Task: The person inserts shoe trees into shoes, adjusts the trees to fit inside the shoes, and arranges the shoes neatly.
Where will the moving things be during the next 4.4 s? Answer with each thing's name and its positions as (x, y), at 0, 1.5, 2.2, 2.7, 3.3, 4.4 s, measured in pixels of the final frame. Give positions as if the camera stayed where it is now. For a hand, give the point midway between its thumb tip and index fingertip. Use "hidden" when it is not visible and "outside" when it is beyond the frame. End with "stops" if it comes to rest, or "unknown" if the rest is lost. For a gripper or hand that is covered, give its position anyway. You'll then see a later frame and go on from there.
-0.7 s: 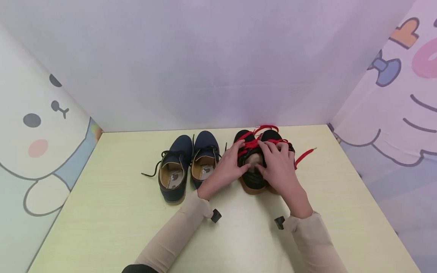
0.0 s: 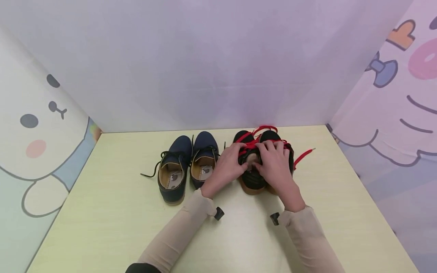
black shoe with red laces: (271, 136) (271, 136) (271, 136) (271, 136) (271, 136) (277, 169)
left hand: (248, 155) (252, 152) (250, 150) (250, 151) (247, 151) (270, 150)
right hand: (256, 156) (259, 151) (257, 154) (259, 153) (258, 153) (283, 153)

